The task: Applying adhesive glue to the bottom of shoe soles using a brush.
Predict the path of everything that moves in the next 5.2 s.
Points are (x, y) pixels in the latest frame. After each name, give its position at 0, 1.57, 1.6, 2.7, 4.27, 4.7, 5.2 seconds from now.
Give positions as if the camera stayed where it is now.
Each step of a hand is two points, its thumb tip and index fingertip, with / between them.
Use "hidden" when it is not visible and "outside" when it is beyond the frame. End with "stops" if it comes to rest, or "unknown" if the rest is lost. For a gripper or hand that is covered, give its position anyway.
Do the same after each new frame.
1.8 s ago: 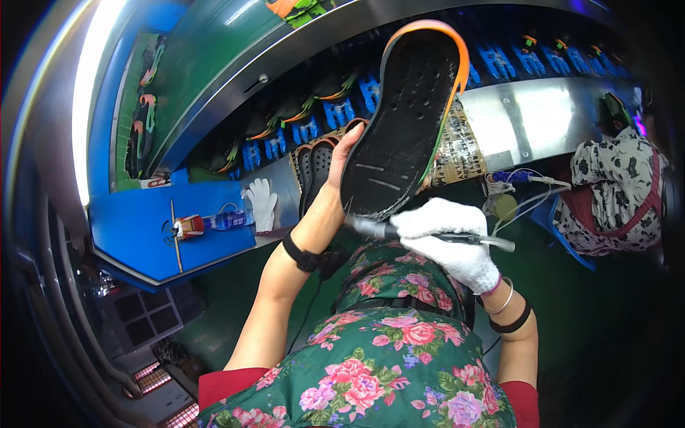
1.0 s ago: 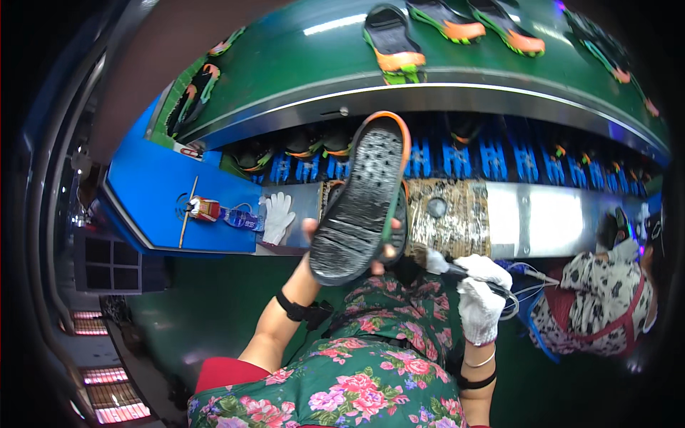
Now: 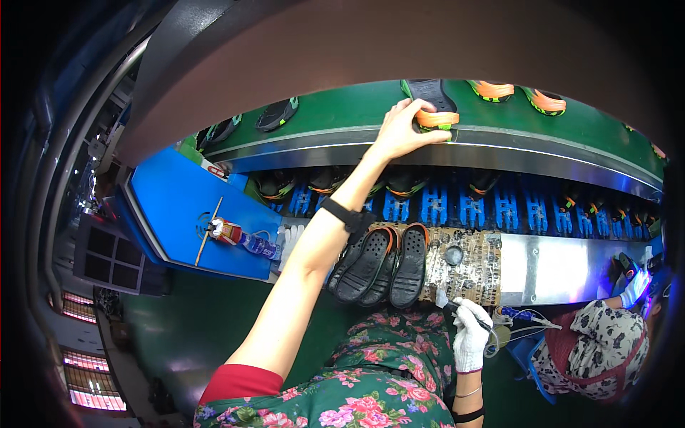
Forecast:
glue brush with feed tube: (452, 306) (512, 275) (510, 276) (480, 283) (469, 304) (459, 306) (455, 315)
black shoe sole with orange and green trim: (430, 104) (452, 298) (453, 299) (429, 278) (432, 259) (432, 250) (426, 239)
left hand: (438, 133)/(423, 103) (424, 269)/(473, 287) (428, 272)/(474, 286) (404, 259)/(453, 272) (405, 242)/(468, 270) (408, 239)/(466, 265) (399, 232)/(464, 255)
right hand: (462, 311)/(463, 302) (496, 303)/(505, 292) (495, 304)/(504, 292) (467, 321)/(473, 304) (457, 337)/(464, 327) (453, 338)/(458, 328) (458, 334)/(467, 323)

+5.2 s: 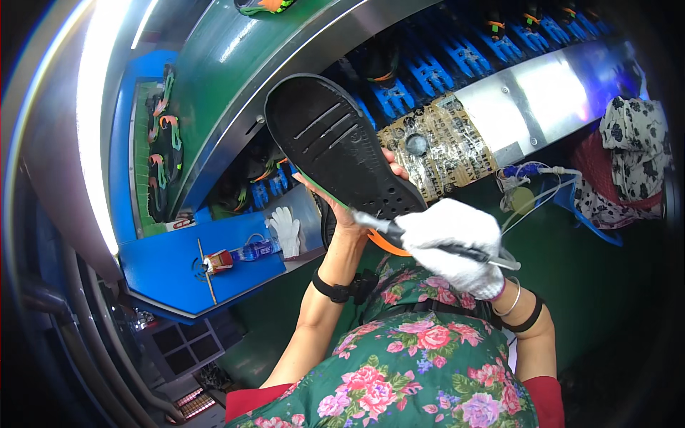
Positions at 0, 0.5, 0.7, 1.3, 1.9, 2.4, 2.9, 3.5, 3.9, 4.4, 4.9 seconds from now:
glue brush with feed tube: (390, 229) (391, 224) (403, 220) (403, 223) (401, 230) (400, 229) (410, 226) (412, 223) (400, 239) (432, 180) (425, 200)
black shoe sole with orange and green trim: (340, 160) (332, 157) (328, 157) (319, 154) (325, 149) (336, 143) (343, 139) (396, 141) (422, 161) (403, 171) (398, 180)
left hand: (293, 179)/(377, 152) (283, 179)/(362, 144) (286, 173)/(361, 143) (305, 161)/(359, 144) (304, 156)/(364, 141) (294, 161)/(369, 133) (312, 142)/(379, 136) (314, 125)/(406, 107) (366, 122)/(423, 137) (376, 161)/(410, 157) (353, 188)/(408, 166)
right hand: (413, 247)/(407, 233) (414, 251)/(406, 241) (419, 244)/(417, 232) (420, 248)/(417, 235) (420, 259)/(412, 246) (416, 257)/(411, 246) (429, 249)/(427, 235) (432, 263)/(416, 249) (427, 265)/(407, 258) (449, 198)/(446, 186) (439, 220)/(439, 209)

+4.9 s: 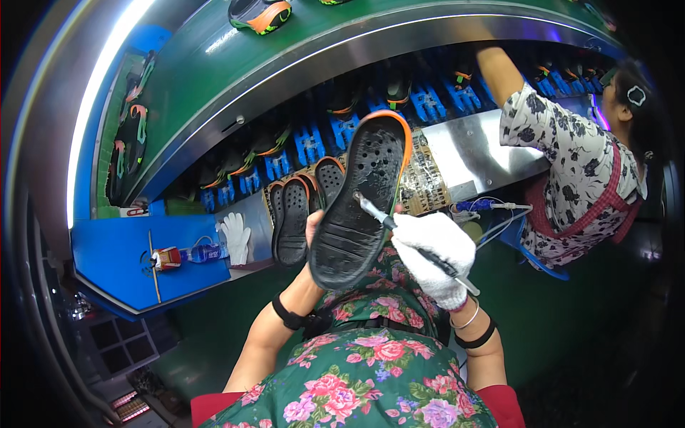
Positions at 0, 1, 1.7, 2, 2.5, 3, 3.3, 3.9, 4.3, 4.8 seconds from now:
glue brush with feed tube: (389, 221) (368, 192) (349, 218) (348, 227) (369, 220) (354, 254) (352, 260) (369, 246) (362, 252) (375, 217)
black shoe sole with orange and green trim: (361, 201) (378, 185) (343, 160) (333, 161) (328, 161) (339, 158) (343, 158) (395, 174) (395, 181) (368, 174)
left hand: (318, 204)/(371, 190) (347, 195)/(395, 201) (314, 167)/(387, 155) (304, 168)/(374, 147) (301, 162)/(360, 140) (296, 167)/(379, 155) (299, 164)/(377, 157) (325, 163)/(375, 164) (340, 170)/(369, 174) (327, 163)/(371, 164)
right hand: (399, 241)/(401, 231) (382, 238)/(375, 215) (368, 251)/(359, 233) (363, 259)/(357, 247) (381, 255)/(377, 239) (375, 280)/(365, 268) (373, 281)/(369, 272) (388, 285)/(372, 274) (381, 290)/(364, 283) (396, 233)/(392, 220)

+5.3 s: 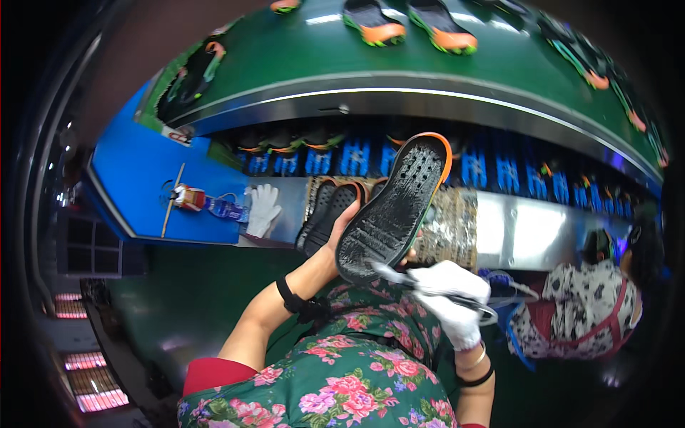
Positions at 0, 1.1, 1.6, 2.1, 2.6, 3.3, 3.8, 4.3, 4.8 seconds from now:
glue brush with feed tube: (407, 280) (423, 252) (436, 258) (429, 243) (424, 244) (423, 248) (425, 250) (438, 258) (452, 258)
black shoe sole with orange and green trim: (372, 21) (376, 38) hidden hidden hidden hidden hidden (379, 56) (370, 56)
left hand: (353, 199)/(402, 208) (366, 34)/(347, 17) (213, 73)/(187, 66) (205, 73)/(188, 78) (207, 55)/(194, 55) (233, 85)/(229, 85) (278, 63)/(277, 66) (371, 20)/(370, 28) (336, 44)/(339, 44)
right hand: (424, 290)/(425, 282) (438, 258)/(440, 248) (447, 263)/(450, 253) (441, 251)/(444, 241) (435, 252)/(437, 244) (429, 255)/(432, 247) (433, 259)/(437, 251) (446, 267)/(450, 260) (455, 266)/(457, 256)

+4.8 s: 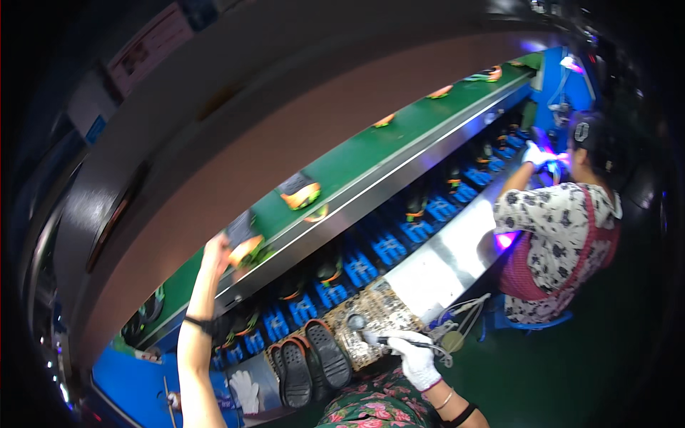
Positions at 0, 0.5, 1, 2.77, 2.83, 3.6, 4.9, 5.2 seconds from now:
glue brush with feed tube: (383, 340) (375, 340) (325, 344) (286, 339) (284, 354) (300, 352) (313, 362) (315, 366)
black shoe sole with orange and green trim: (244, 238) (246, 309) (333, 350) (314, 342) (308, 346) (301, 349) (280, 339) (274, 337)
left hand: (215, 246)/(218, 244) (246, 310)/(248, 302) (331, 360)/(338, 352) (289, 360)/(322, 336) (285, 361)/(318, 337) (292, 350)/(324, 339) (256, 347)/(303, 334) (242, 350)/(297, 331)
right hand: (390, 343)/(387, 336) (387, 342)/(379, 336) (341, 345)/(333, 340) (304, 364)/(285, 352) (301, 375)/(282, 365) (322, 373)/(307, 363) (332, 387)/(317, 379) (332, 382)/(323, 375)

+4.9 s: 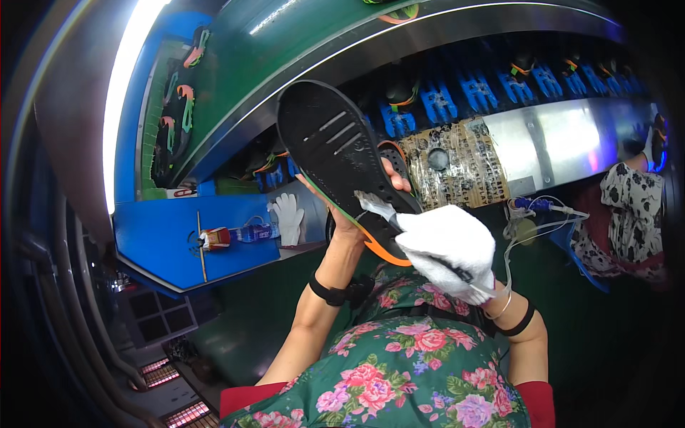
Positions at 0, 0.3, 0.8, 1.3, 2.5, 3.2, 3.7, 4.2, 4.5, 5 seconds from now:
glue brush with feed tube: (393, 217) (393, 224) (391, 234) (404, 226) (406, 243) (418, 240) (402, 245) (435, 231) (430, 248) (414, 244)
black shoe sole with orange and green trim: (348, 169) (339, 165) (338, 160) (352, 161) (352, 167) (352, 160) (363, 152) (365, 152) (376, 151) (403, 160)
left hand: (310, 179)/(382, 167) (290, 181)/(376, 161) (283, 184)/(379, 157) (317, 181)/(387, 155) (318, 176)/(387, 159) (317, 165)/(395, 156) (344, 167)/(399, 150) (347, 165)/(402, 151) (357, 163)/(410, 158) (326, 135)/(429, 140)
right hand: (406, 260)/(393, 248) (410, 254)/(404, 243) (406, 267)/(397, 258) (421, 256)/(418, 247) (424, 268)/(420, 258) (434, 271)/(431, 259) (419, 280)/(411, 269) (446, 256)/(446, 249) (443, 262)/(445, 252) (433, 276)/(420, 267)

